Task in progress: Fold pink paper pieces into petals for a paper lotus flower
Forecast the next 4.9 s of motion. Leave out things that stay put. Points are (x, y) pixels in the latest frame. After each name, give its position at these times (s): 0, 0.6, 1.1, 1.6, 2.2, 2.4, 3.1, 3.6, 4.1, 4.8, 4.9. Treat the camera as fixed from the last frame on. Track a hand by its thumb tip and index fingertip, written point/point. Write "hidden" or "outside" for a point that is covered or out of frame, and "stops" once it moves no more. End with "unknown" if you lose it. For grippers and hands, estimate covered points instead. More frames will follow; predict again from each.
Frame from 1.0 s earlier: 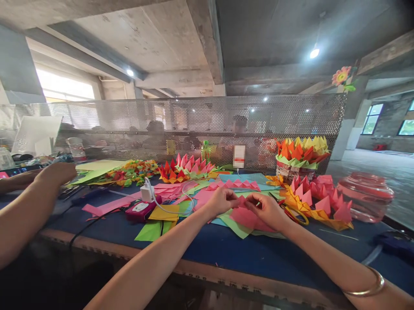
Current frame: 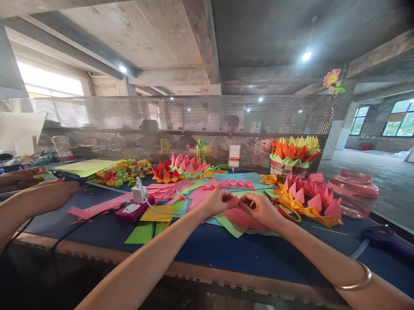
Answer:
small folded pink paper petal: (236, 201) (236, 201) (236, 201) (234, 201) (235, 201) (234, 200) (235, 200) (237, 197) (238, 202) (242, 204) (244, 208)
strip of joined pink paper petals: (229, 183) (229, 183) (229, 183) (229, 183) (229, 183) (229, 183) (229, 183) (229, 183) (229, 183) (241, 177) (240, 176)
left hand: (240, 206)/(236, 206) (240, 206)/(234, 208) (241, 205)/(237, 206) (240, 206)/(237, 206) (241, 200)/(237, 205) (239, 195)/(236, 204) (240, 200)/(237, 203) (235, 192)/(233, 194) (235, 187)/(232, 177) (230, 180)/(229, 178) (228, 182)/(225, 181)
right hand: (240, 204)/(240, 207) (239, 205)/(239, 208) (240, 205)/(240, 209) (240, 202)/(240, 208) (242, 201)/(240, 205) (241, 201)/(239, 205) (243, 198)/(242, 205) (241, 200)/(241, 203) (244, 205)/(242, 207) (248, 207)/(245, 208) (251, 211)/(247, 209)

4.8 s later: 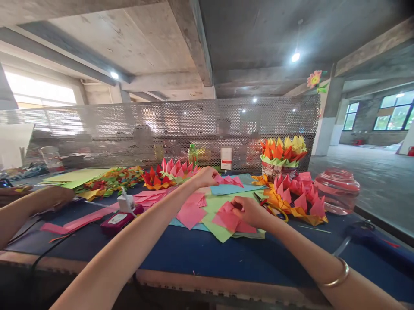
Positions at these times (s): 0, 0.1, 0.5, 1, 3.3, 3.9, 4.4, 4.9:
strip of joined pink paper petals: (225, 181) (223, 181) (223, 185) (220, 191) (223, 212) (217, 212) (219, 209) (215, 198)
dark blue hot glue gun: (369, 236) (369, 236) (369, 236) (369, 236) (369, 236) (372, 239) (366, 228) (256, 197)
left hand: (218, 184)/(217, 182) (215, 186)/(213, 185) (213, 192)/(214, 190) (207, 197)/(211, 194) (228, 213)/(223, 215) (230, 213)/(224, 215) (232, 211)/(223, 216) (221, 199)/(212, 207)
right hand: (235, 210)/(232, 211) (238, 215)/(235, 213) (244, 189)/(241, 192) (236, 195)/(235, 198) (385, 238)/(386, 243) (380, 252)/(382, 245) (354, 241)/(353, 236) (259, 210)/(253, 208)

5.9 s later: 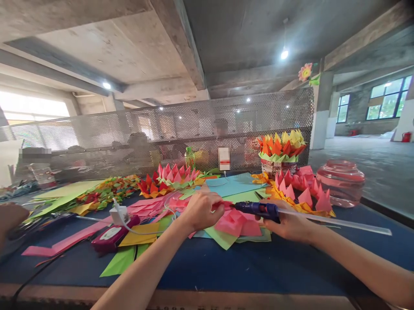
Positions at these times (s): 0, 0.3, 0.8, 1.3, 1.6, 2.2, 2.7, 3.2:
left hand: (223, 205)/(224, 208) (223, 208)/(223, 211) (224, 209)/(222, 212) (224, 209)/(225, 212) (224, 208)/(222, 212) (220, 206)/(216, 211) stops
right hand: (264, 221)/(258, 214) (265, 222)/(259, 206) (265, 224)/(258, 212) (264, 225)/(258, 221) (264, 223)/(259, 214) (263, 221)/(261, 218) stops

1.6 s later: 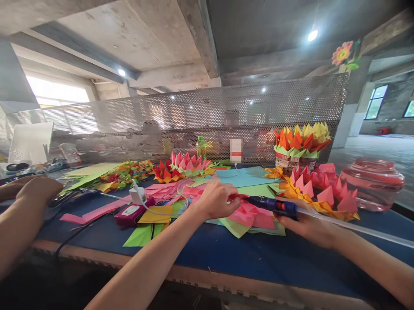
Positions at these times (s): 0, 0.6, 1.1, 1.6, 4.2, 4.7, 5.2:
small folded pink paper petal: (246, 211) (246, 211) (246, 211) (246, 211) (246, 211) (248, 195) (246, 197)
strip of joined pink paper petals: (236, 197) (234, 194) (232, 193) (232, 193) (228, 191) (230, 193) (232, 195)
dark blue hot glue gun: (278, 207) (279, 204) (280, 204) (280, 204) outside stops
left hand: (237, 199)/(235, 202) (234, 195)/(229, 200) (233, 194)/(228, 199) (232, 194)/(229, 198) (228, 192)/(225, 195) (231, 193)/(227, 197) (234, 196)/(232, 202)
right hand: (280, 217)/(273, 207) (279, 215)/(276, 212) (279, 214)/(277, 213) (280, 213)/(278, 214) (253, 205)/(253, 205) (255, 196)/(254, 196) (255, 196)/(252, 198)

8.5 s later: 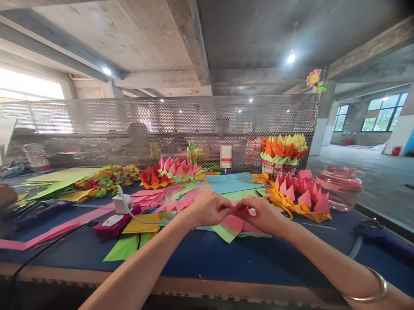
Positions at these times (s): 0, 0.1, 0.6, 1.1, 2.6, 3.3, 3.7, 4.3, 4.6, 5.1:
left hand: (233, 210)/(227, 216) (233, 210)/(226, 217) (233, 211)/(233, 213) (235, 213)/(233, 216) (236, 208)/(233, 208) (234, 209)/(234, 211) stops
right hand: (237, 212)/(235, 213) (237, 212)/(236, 214) (237, 214)/(235, 211) (239, 215)/(239, 215) (241, 209)/(238, 209) (241, 211)/(242, 214) (238, 211)/(239, 213) (240, 209)/(241, 211) (242, 209)/(245, 214) (240, 212)/(238, 212)

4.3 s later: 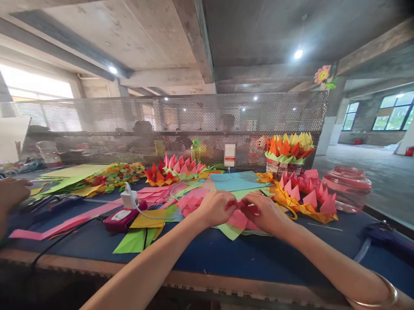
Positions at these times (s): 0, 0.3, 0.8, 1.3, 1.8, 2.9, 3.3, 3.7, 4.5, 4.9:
small folded pink paper petal: (239, 205) (241, 206) (241, 207) (247, 200) (252, 190) hidden hidden hidden hidden hidden
strip of joined pink paper petals: (193, 203) (194, 203) (195, 201) (224, 198) (231, 189) (227, 186) (227, 186) (227, 186) hidden hidden
square pink paper sheet: hidden hidden hidden (246, 215) (246, 215) (246, 215) (245, 215) (241, 211) (236, 194) (238, 196)
left hand: (236, 206)/(235, 208) (237, 207)/(238, 210) (238, 207)/(237, 211) (223, 201)/(223, 191) (214, 193)/(214, 193) (230, 192)/(224, 196) (229, 198)/(230, 200) (231, 202)/(233, 203) (235, 196)/(230, 198) (235, 197)/(233, 200)
right hand: (244, 207)/(245, 210) (246, 208)/(249, 213) (244, 210)/(242, 211) (251, 201)/(250, 204) (257, 189)/(258, 176) (253, 204)/(253, 206) (250, 212)/(254, 210) (248, 213)/(255, 211) (245, 199)/(244, 198) (247, 196)/(244, 195)

